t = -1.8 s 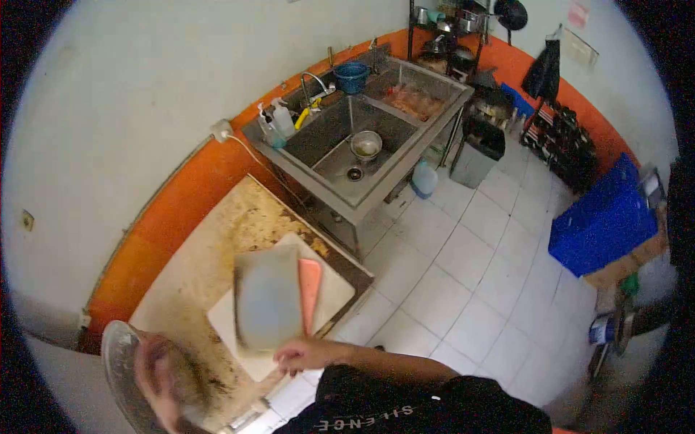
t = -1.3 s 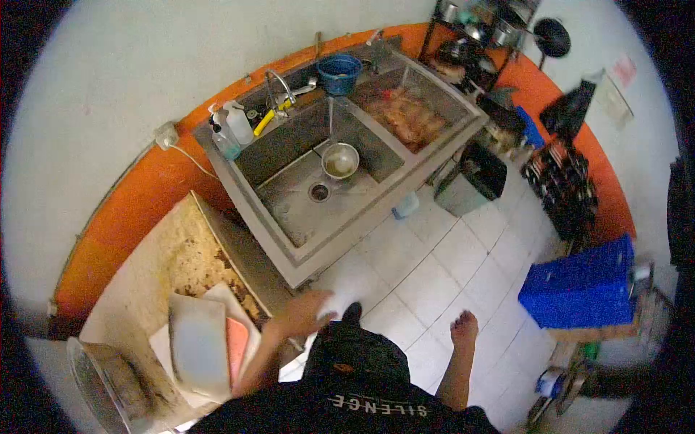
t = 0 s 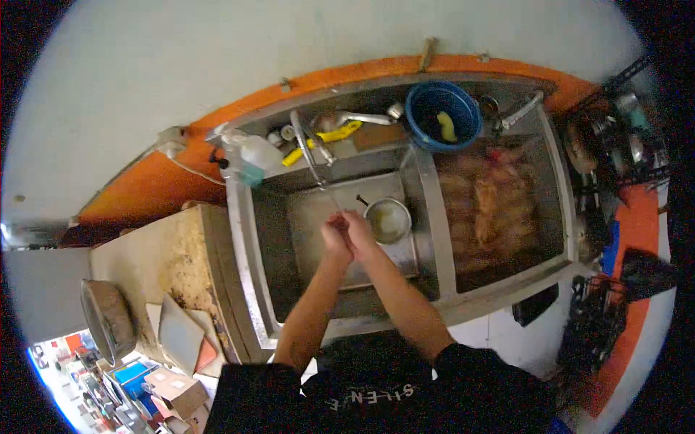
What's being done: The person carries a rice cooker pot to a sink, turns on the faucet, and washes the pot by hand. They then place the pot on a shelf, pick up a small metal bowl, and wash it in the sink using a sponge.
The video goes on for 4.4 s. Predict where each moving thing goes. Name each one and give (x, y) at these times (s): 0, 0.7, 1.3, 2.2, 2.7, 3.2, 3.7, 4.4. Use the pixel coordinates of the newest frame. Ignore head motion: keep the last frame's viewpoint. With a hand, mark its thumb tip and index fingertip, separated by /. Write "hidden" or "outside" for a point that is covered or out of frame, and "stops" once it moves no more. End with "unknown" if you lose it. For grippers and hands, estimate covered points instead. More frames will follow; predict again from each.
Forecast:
steel rice cooker pot: (387, 220) (380, 225) (351, 242) (338, 233) (341, 229) (362, 224) (358, 240) (375, 231)
left hand: (335, 213)/(353, 210) (334, 251)/(338, 250) (338, 260)/(326, 248) (320, 246)/(314, 238) (326, 247)/(314, 234) (352, 222)/(353, 221) (353, 242)/(354, 246) (349, 235)/(335, 227)
right hand: (348, 207)/(339, 213) (380, 250)/(378, 243) (359, 261)/(355, 252) (345, 249)/(340, 235) (342, 249)/(336, 235) (348, 238)/(364, 211) (345, 223)/(357, 229) (364, 250)/(368, 242)

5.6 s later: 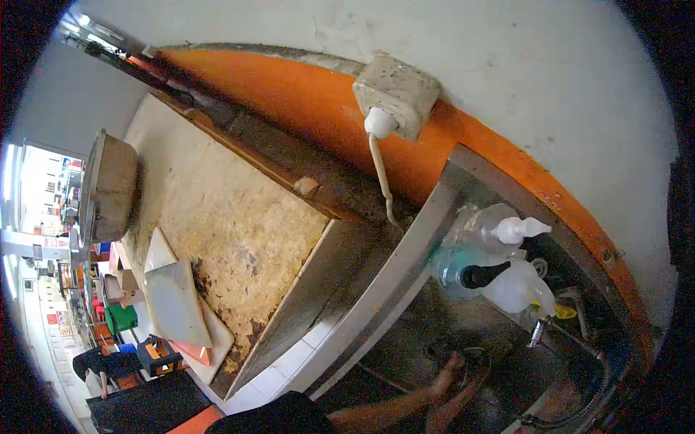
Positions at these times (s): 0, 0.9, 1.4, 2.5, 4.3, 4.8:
steel rice cooker pot: (469, 367) (473, 370) (466, 384) (471, 390) (488, 421) (448, 392)
left hand: (462, 382)/(465, 361) (452, 407)/(458, 397) (440, 388)/(447, 368) (439, 413)/(460, 389) (467, 408)/(469, 399) (419, 408)/(442, 384)
right hand: (436, 393)/(467, 379) (462, 378)/(470, 372) (493, 393)/(506, 386) (443, 390)/(455, 376) outside (428, 396)/(431, 382)

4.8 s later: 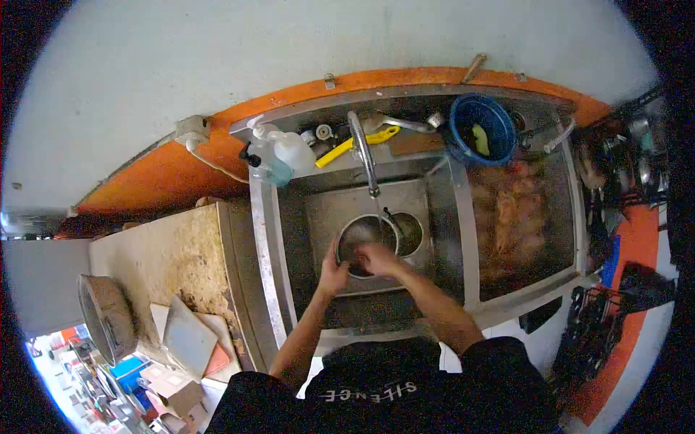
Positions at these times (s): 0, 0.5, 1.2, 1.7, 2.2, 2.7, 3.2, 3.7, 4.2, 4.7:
steel rice cooker pot: (366, 244) (370, 240) (368, 233) (375, 243) (392, 247) (392, 249) (394, 239) (390, 242) (390, 240) (385, 260)
left hand: (348, 265)/(341, 236) (350, 261)/(339, 232) (352, 254)/(350, 225) (360, 241)/(357, 245) (387, 227)/(367, 222) (383, 231)/(368, 223) (397, 245)/(382, 226) (385, 235)/(374, 226) (383, 233)/(379, 230) (378, 242)/(372, 252)
right hand: (364, 261)/(356, 251) (370, 240)/(370, 224) (353, 252)/(353, 237) (394, 258)/(410, 233) (415, 257)/(427, 233) (410, 262)/(423, 237) (396, 249)/(409, 228) (385, 252)/(402, 232) (385, 254)/(399, 232) (385, 234)/(386, 229)

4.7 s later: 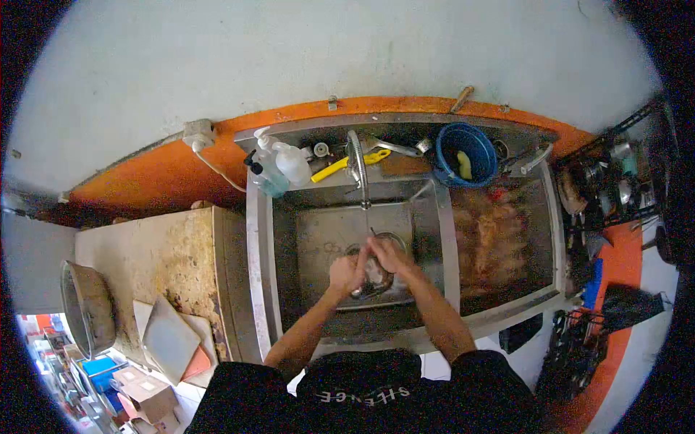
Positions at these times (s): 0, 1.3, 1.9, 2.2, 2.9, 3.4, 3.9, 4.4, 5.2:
steel rice cooker pot: (370, 271) (370, 275) (451, 298) (503, 365) (520, 408) (598, 330) (654, 222) (643, 208) hidden
left hand: (365, 253)/(359, 263) (343, 277)/(342, 271) (350, 296)/(337, 302) (465, 348)/(454, 343) (499, 335)/(498, 333) (513, 341)/(512, 342) (534, 358)/(532, 359) (541, 356)/(540, 356) (511, 391)/(508, 392)
right hand: (372, 247)/(372, 243) (393, 281)/(404, 261) (461, 319)/(469, 306) (494, 370)/(490, 366) (520, 407)/(519, 403) (596, 334)/(597, 328) (649, 229)/(657, 226) (632, 226)/(644, 214) (567, 337)/(561, 328)

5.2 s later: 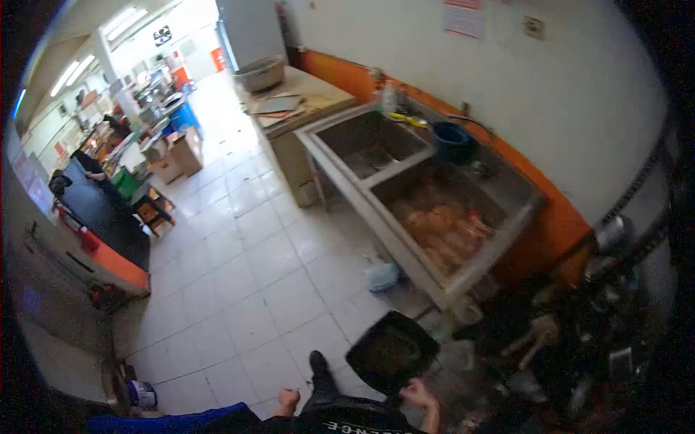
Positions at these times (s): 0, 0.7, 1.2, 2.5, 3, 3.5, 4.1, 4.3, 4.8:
small metal bowl: (383, 179) (383, 179) (383, 179) (362, 175) (344, 151) (347, 152) (363, 154) (368, 159) (368, 161)
black spoon: (379, 167) (379, 167) (379, 167) (379, 167) (379, 167) (392, 157) hidden hidden hidden
left hand: (294, 390)/(291, 391) (259, 268)/(260, 269) (254, 274)/(257, 277) (354, 146)/(359, 144) (339, 133)/(343, 125) (343, 133)/(348, 125) (356, 128)/(359, 126) (359, 133)/(364, 128) (359, 135)/(362, 131)
right hand: (399, 393)/(408, 384) (333, 249)/(341, 248) (371, 176)/(372, 178) (355, 151)/(358, 150) (359, 145)/(363, 143) (383, 162)/(387, 166) (399, 103)/(401, 101) (368, 137)/(373, 134) (449, 137)/(452, 139)

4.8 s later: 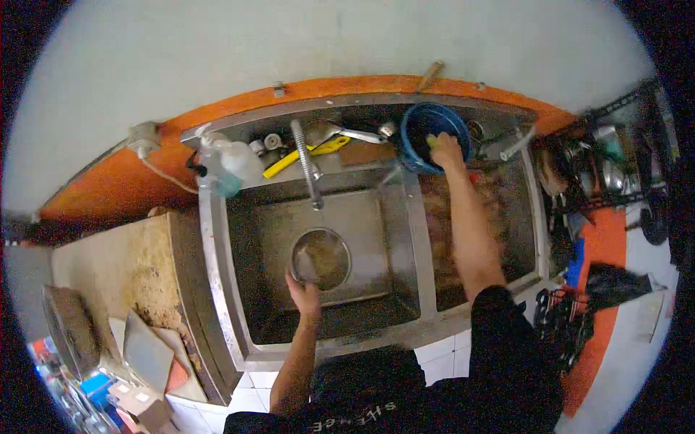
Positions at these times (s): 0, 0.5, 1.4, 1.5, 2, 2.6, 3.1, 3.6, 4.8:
small metal bowl: (321, 259) (316, 260) (311, 256) (310, 255) (303, 254) (299, 260) (299, 265) (296, 261) (319, 267)
yellow-green sponge: (433, 142) (353, 228) (300, 255) (290, 258) (306, 266) (296, 277) (282, 252) (278, 245) (324, 246)
left hand: (308, 279)/(292, 264) (292, 274)/(282, 268) (293, 276)/(279, 259) (295, 277)/(279, 256) (293, 280)/(273, 257) (293, 285)/(273, 264) (296, 290)/(275, 270) (303, 284)/(271, 270) (306, 295)/(284, 270)
right hand: (437, 144)/(436, 140) (358, 236)/(360, 222) (305, 273)/(301, 268) (295, 258)/(291, 252) (305, 272)/(307, 270) (303, 272)/(304, 270) (286, 256)/(283, 254) (286, 245)/(287, 242) (325, 265)/(322, 261)

